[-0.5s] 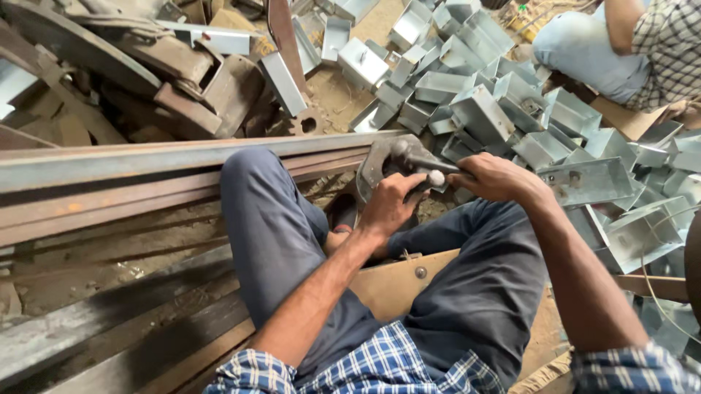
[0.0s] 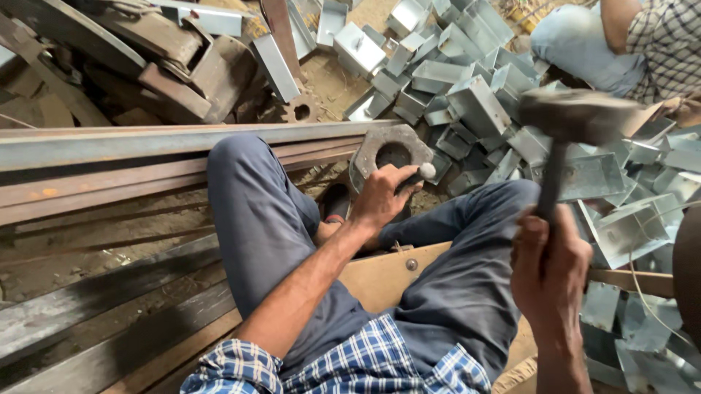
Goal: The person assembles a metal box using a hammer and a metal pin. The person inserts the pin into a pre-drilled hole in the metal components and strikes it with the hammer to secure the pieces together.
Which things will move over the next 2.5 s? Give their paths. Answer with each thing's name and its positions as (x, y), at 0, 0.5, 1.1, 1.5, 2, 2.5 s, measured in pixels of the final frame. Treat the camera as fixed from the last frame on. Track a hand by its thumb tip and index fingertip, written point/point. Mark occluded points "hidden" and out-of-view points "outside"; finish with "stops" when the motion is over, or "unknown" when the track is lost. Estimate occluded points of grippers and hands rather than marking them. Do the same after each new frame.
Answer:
hammer with dark handle: (554, 173) (498, 186) (464, 231) (457, 222) stops
round-headed metal pin: (419, 175) (420, 181) (379, 152) (389, 159) (405, 160) (410, 167)
left hand: (421, 186)/(417, 167) (419, 190)/(416, 172) (396, 162)/(389, 151) (403, 172)/(394, 160) (416, 174)/(402, 160) (420, 180)/(409, 162)
right hand: (521, 218)/(512, 228) (495, 216)/(485, 238) (464, 239)/(448, 247) (457, 231)/(443, 241) stops

